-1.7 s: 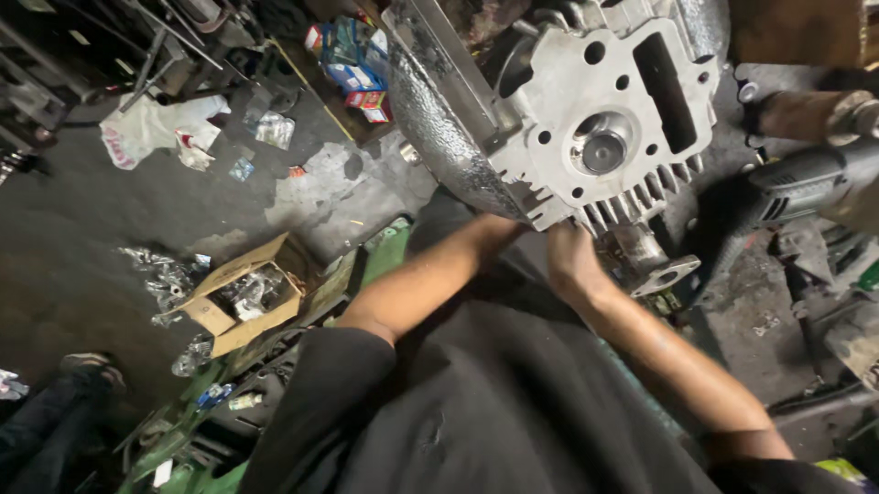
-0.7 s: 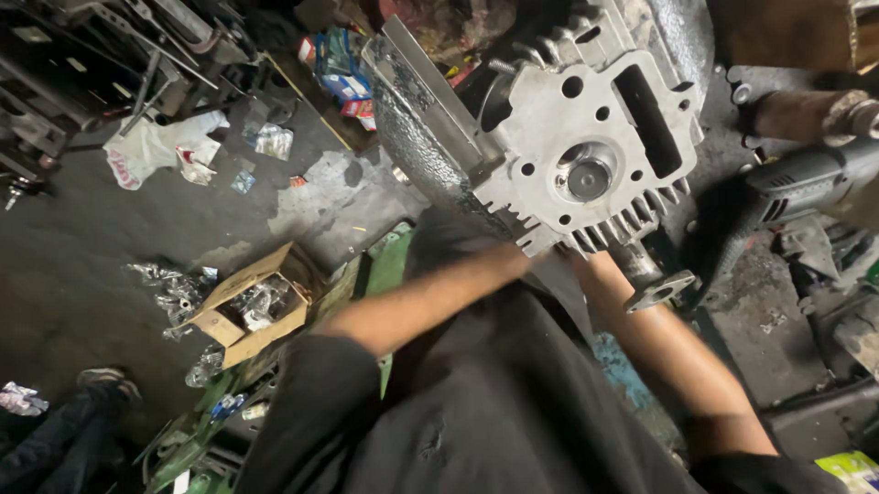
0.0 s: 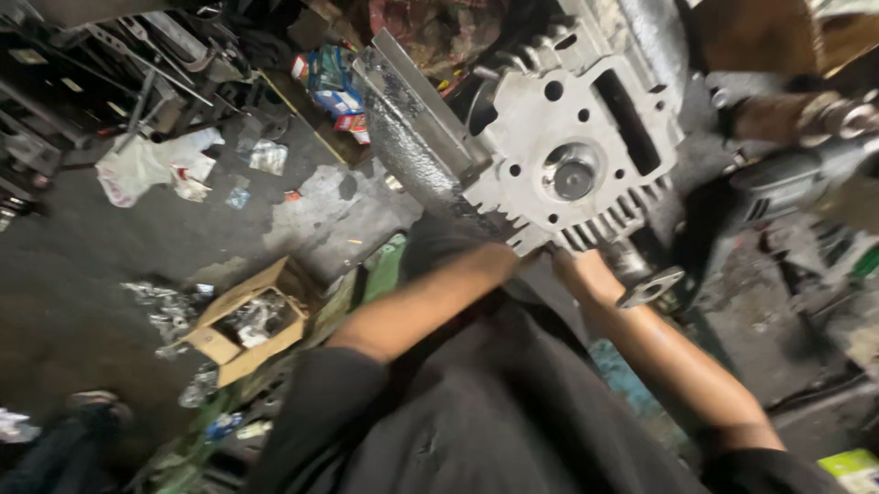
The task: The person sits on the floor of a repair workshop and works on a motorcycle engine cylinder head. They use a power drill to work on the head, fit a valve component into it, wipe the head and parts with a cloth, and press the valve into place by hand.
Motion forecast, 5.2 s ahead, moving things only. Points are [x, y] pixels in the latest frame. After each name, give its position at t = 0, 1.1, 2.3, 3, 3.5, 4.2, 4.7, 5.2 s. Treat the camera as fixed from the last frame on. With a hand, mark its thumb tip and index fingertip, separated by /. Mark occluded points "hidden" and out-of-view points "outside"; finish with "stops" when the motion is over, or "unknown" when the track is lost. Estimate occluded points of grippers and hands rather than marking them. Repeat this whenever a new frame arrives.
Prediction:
steel engine valve: [573, 180] [593, 153] [593, 153] [593, 153] [593, 153] [599, 131] [601, 134] [609, 130]
left hand: [550, 224]/[556, 209] [487, 219]/[490, 200] [617, 317]/[608, 297] [615, 292]/[604, 272] [550, 218]/[551, 192] [576, 177]/[585, 158] [595, 219]/[598, 213] [594, 201]/[596, 201]
right hand: [549, 216]/[535, 197] [573, 251]/[556, 249] [654, 281]/[627, 269] [645, 262]/[633, 255] [629, 175]/[615, 164] [581, 165]/[565, 156] [585, 190]/[573, 180] [586, 192]/[576, 180]

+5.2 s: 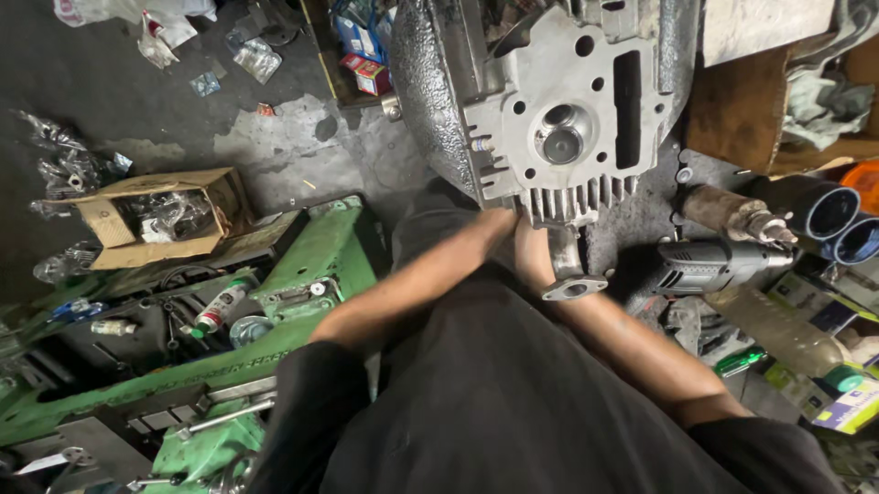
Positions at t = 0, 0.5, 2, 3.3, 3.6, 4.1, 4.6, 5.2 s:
steel engine valve: [560, 144] [557, 140] [534, 124] [528, 105] [533, 104] stops
left hand: [527, 213]/[529, 216] [533, 206]/[537, 202] [530, 171]/[557, 167] [541, 172]/[564, 177] [540, 187]/[558, 178] [527, 181]/[556, 180] [520, 178]/[536, 169] [538, 221]/[565, 203]
right hand: [523, 201]/[519, 188] [533, 179]/[529, 165] [538, 178]/[538, 155] [542, 189]/[542, 163] [545, 184]/[539, 159] [539, 193]/[530, 170] [533, 196]/[522, 178] [536, 219]/[517, 201]

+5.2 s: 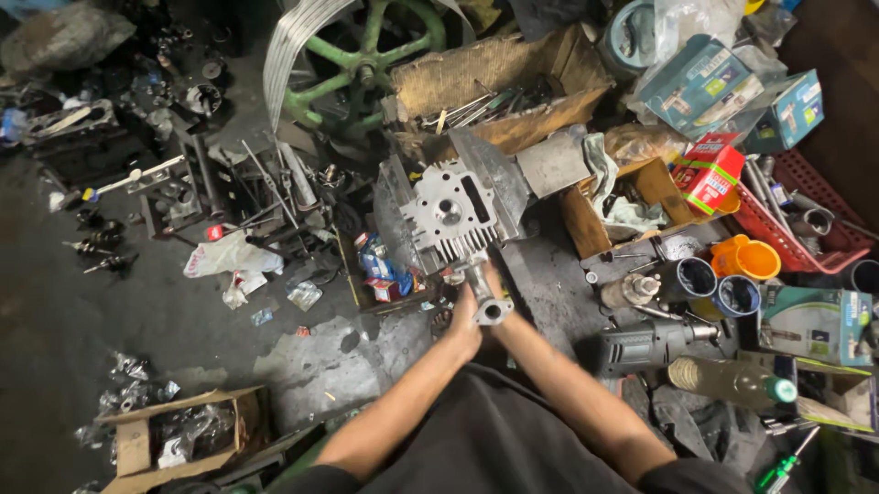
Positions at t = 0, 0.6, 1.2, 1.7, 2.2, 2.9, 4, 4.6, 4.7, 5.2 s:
steel engine valve: [450, 217] [453, 217] [426, 230] stops
steel engine valve: [445, 206] [445, 206] [445, 206] [445, 206] [445, 206] [426, 220] stops
thin dark valve lapping rod: hidden hidden [500, 348] [427, 305] hidden hidden hidden hidden hidden hidden
left hand: [467, 277]/[488, 272] [490, 320]/[508, 314] [470, 301]/[490, 299] [417, 296]/[436, 299] [431, 271]/[461, 276] [447, 255]/[469, 258] [443, 269]/[466, 270] stops
right hand: [461, 270]/[452, 269] [460, 318]/[470, 280] [504, 338]/[500, 332] [457, 333]/[451, 322] [463, 306]/[479, 294] [455, 258]/[485, 244] [460, 238]/[509, 234] [448, 255]/[488, 245] [445, 267]/[458, 236] [458, 254]/[496, 249]

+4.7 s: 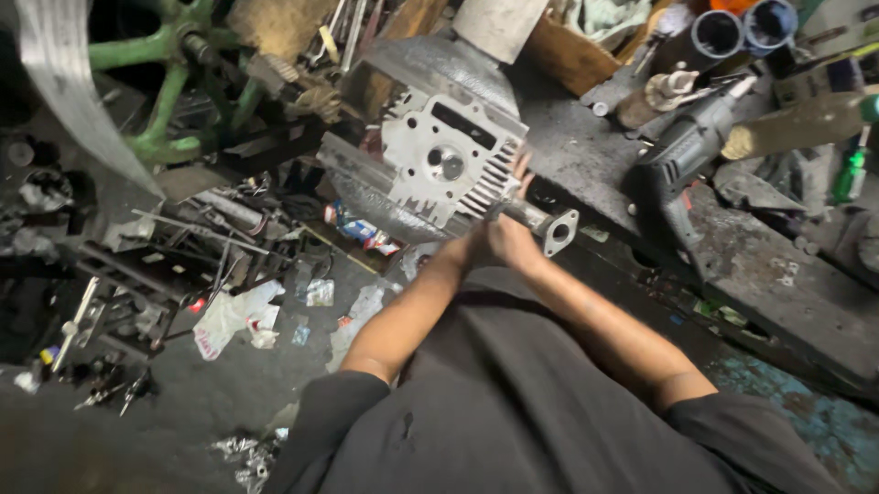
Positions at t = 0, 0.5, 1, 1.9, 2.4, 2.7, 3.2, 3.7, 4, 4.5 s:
pale green wiping cloth: [611, 21] [611, 21] [611, 21] [611, 21] [611, 21] [611, 21] [611, 21] outside [711, 254] [696, 316]
steel engine valve: [452, 167] [452, 167] [452, 167] [452, 167] [452, 167] [435, 169] [377, 222] [310, 282] [389, 262] [691, 326]
steel engine valve: [435, 158] [434, 157] [424, 167] [424, 167] [452, 192] [424, 214] [375, 252] [323, 292] [412, 281] hidden
left hand: [485, 187]/[500, 175] [484, 190]/[502, 178] [450, 241]/[465, 238] [465, 291]/[469, 283] [459, 232]/[468, 203] [457, 224]/[471, 188] [103, 330]/[145, 318] [320, 324]/[344, 289] [425, 314]/[441, 276] [687, 350]/[690, 316]
right hand: [485, 190]/[480, 149] [492, 168]/[528, 134] [517, 277]/[512, 258] [577, 168]/[637, 139] [558, 216]/[523, 204] [537, 215]/[522, 199] [635, 131]/[631, 101] outside [768, 314]/[707, 248] [716, 354]/[726, 295]

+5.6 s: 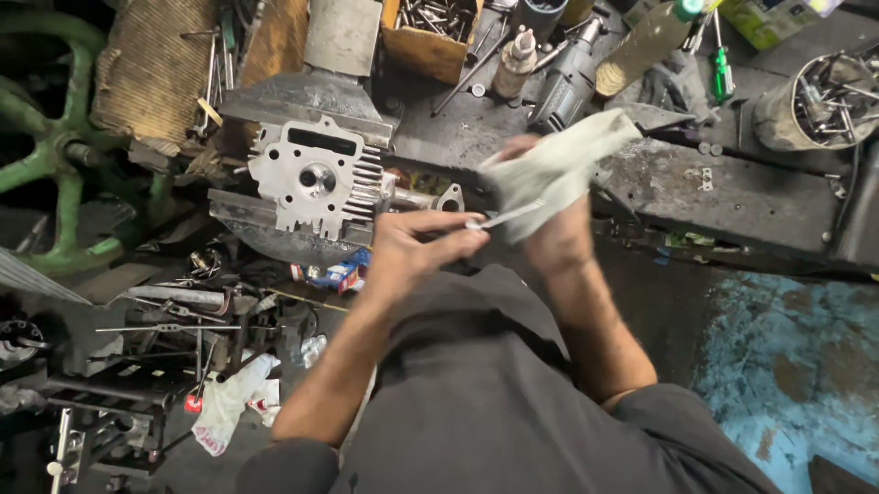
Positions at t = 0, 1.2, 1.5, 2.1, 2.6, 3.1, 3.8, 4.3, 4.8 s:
pale green wiping cloth: [556, 172] [580, 192] [646, 194] [658, 233] [558, 197] [519, 194] [527, 198] [481, 182] [476, 186]
steel engine valve: [508, 215] [621, 204] [791, 161] [826, 172] hidden hidden hidden hidden hidden
steel engine valve: hidden hidden [524, 281] [518, 287] [529, 219] [530, 253] [501, 207] [483, 210] [485, 203]
left hand: [474, 238]/[476, 217] [539, 256]/[533, 212] [534, 285]/[533, 274] [533, 302]/[546, 277] [530, 269]/[540, 252] [513, 303]/[525, 308] [496, 245]/[495, 249] [487, 243]/[471, 247] [492, 247]/[487, 234]
right hand: [538, 163]/[519, 144] [642, 184]/[609, 167] [776, 151]/[732, 140] [801, 162]/[753, 168] [544, 210]/[541, 202] [560, 179]/[521, 164] [505, 214]/[558, 151] [534, 215]/[491, 192] [505, 217]/[489, 214]

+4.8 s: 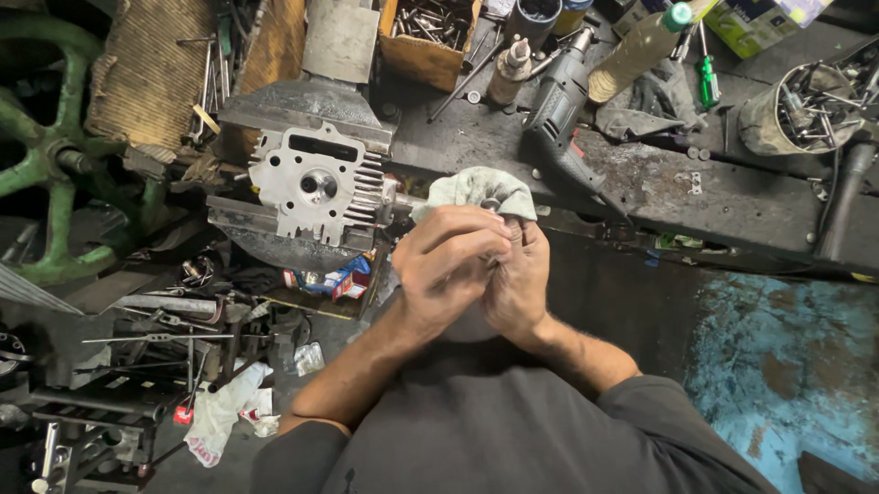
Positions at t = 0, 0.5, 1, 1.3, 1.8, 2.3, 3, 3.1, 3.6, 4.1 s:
pale green wiping cloth: [481, 192] [493, 179] [511, 227] [460, 283] [445, 269] [428, 303] [290, 185] [313, 190] [295, 195] [306, 178]
steel engine valve: [490, 209] [373, 176] [270, 148] [275, 163] [263, 152] [263, 152] [218, 175] [220, 173] [206, 178] [211, 176]
left hand: [502, 252]/[499, 240] [486, 261]/[496, 258] [274, 147]/[248, 144] [273, 172]/[234, 158] [405, 327]/[383, 287] [311, 238]/[294, 235] [207, 188]/[201, 178] [204, 189]/[198, 181] [199, 186]/[190, 179] [198, 181]/[195, 179]
right hand: [510, 222]/[495, 219] [508, 209]/[501, 199] [594, 224]/[537, 197] [492, 282]/[476, 277] [509, 270]/[482, 262] [510, 259]/[488, 264] [344, 217]/[281, 188] [358, 195]/[303, 183] [332, 196]/[278, 184] [347, 191]/[306, 172]

